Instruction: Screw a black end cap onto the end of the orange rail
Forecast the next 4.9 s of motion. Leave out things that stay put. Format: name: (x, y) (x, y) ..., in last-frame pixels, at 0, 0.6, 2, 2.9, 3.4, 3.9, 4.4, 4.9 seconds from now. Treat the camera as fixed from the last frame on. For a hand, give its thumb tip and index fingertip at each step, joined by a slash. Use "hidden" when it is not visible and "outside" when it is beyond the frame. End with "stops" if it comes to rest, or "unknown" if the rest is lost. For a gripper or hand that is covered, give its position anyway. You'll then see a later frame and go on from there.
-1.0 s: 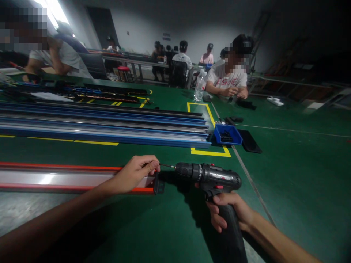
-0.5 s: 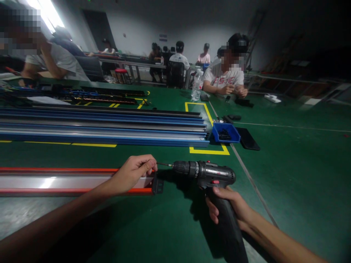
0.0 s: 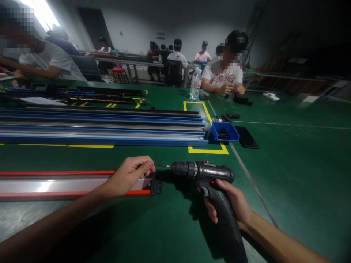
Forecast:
black cordless drill: (211, 180) (211, 181) (244, 165) (234, 172) (232, 173) (223, 178) stops
small screw: (155, 165) (155, 168) hidden hidden hidden hidden (158, 151) (157, 150)
left hand: (153, 164)/(152, 174) (153, 166)/(151, 176) (189, 164)/(187, 165) (195, 165)/(200, 170) (189, 158)/(193, 159) (150, 146)/(147, 159) (155, 154)/(160, 153) (151, 156)/(156, 151)
right hand: (215, 178)/(204, 199) (214, 184)/(199, 197) (245, 177)/(236, 174) (231, 180)/(224, 176) (229, 182)/(221, 179) (220, 189)/(212, 189) stops

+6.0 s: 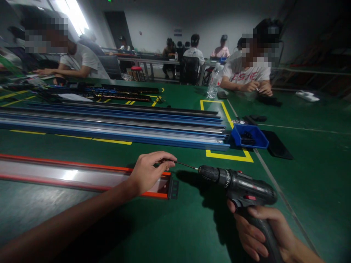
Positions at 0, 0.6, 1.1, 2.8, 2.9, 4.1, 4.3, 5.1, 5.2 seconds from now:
black cordless drill: (247, 194) (248, 196) (249, 198) (256, 185) (258, 185) (256, 192) (252, 193) (249, 196) (248, 195)
orange rail with black end cap: (85, 176) (85, 176) (85, 176) (85, 176) (85, 176) (92, 166) stops
small screw: (175, 161) (175, 161) (175, 163) (187, 138) (187, 137) (178, 177) (178, 181) (176, 185) (175, 184)
left hand: (173, 162)/(176, 161) (173, 161)/(175, 161) (174, 164)/(175, 163) (185, 247)/(198, 237) (185, 247)/(198, 237) (169, 188)/(174, 171) stops
right hand: (246, 207)/(232, 209) (247, 209)/(233, 210) (247, 211)/(233, 211) (257, 203)/(237, 192) (259, 204)/(237, 192) (266, 219)/(245, 212) (265, 222)/(244, 214) (260, 223)/(240, 218) (259, 223)/(239, 217)

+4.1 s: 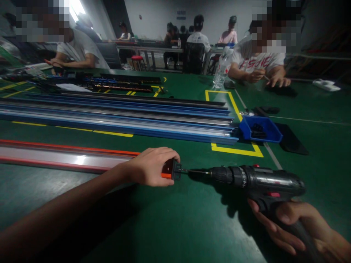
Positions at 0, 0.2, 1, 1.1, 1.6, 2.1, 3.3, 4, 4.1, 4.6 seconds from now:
black cordless drill: (269, 189) (264, 190) (260, 193) stops
orange rail with black end cap: (89, 159) (88, 159) (89, 162) (89, 161) (92, 162) (96, 162) (104, 164) (99, 163) stops
small screw: (182, 171) (182, 175) (179, 179) (179, 179) (179, 178) (179, 178) (177, 178) hidden hidden hidden
left hand: (172, 182)/(177, 165) (172, 182)/(177, 165) (172, 181)/(177, 165) (172, 180)/(177, 164) (172, 180)/(177, 165) (172, 179)/(176, 165) (179, 165)/(175, 166) (179, 161)/(174, 165) stops
right hand: (279, 218)/(255, 210) (278, 222)/(254, 212) (272, 223)/(249, 216) (271, 223)/(248, 216) (270, 225)/(241, 214) (259, 211)/(244, 219) (263, 218)/(252, 220) (261, 215)/(249, 219) (262, 216)/(250, 220) (260, 215)/(250, 218)

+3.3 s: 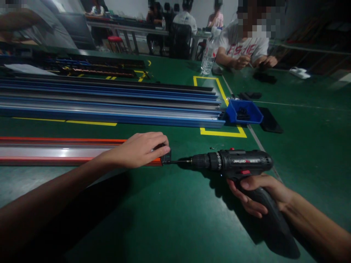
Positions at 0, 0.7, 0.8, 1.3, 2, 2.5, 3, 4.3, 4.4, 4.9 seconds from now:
orange rail with black end cap: (82, 152) (76, 151) (76, 151) (76, 151) (75, 152) (78, 151) (82, 152) (80, 153) (79, 153) (76, 153)
right hand: (245, 186)/(236, 190) (244, 184)/(234, 189) (245, 185)/(235, 190) (243, 184)/(235, 188) (243, 184)/(233, 188) (244, 183)/(231, 187) (243, 183)/(231, 188) (241, 181)/(232, 188) stops

